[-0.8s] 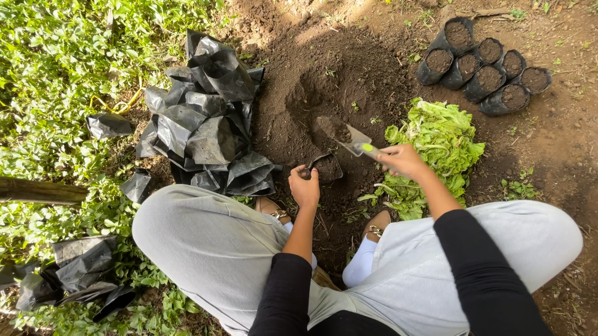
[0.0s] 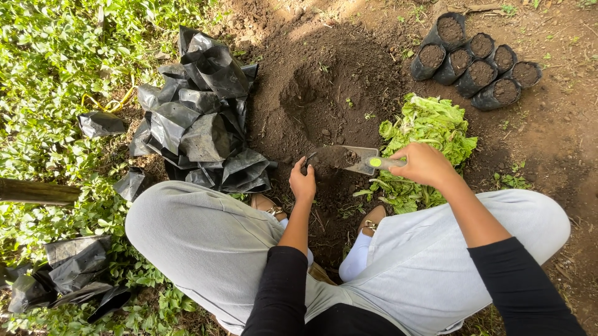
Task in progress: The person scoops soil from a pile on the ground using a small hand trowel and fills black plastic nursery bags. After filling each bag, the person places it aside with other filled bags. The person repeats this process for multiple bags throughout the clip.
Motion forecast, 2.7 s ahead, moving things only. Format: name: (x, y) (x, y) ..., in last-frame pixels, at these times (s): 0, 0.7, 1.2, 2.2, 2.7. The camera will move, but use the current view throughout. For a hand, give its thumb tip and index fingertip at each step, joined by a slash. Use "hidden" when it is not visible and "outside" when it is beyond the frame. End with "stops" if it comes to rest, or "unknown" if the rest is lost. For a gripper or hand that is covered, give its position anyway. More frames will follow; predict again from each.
small hand trowel: (363, 161) (368, 152) (347, 139) stops
left hand: (309, 167)/(304, 158) (313, 164)/(304, 156) (316, 166)/(302, 158) (298, 171)/(297, 166) (308, 168)/(304, 161)
right hand: (391, 171)/(391, 159) (392, 160)/(399, 151) (355, 166)/(360, 157) (332, 154)/(333, 150) (334, 169)/(335, 164)

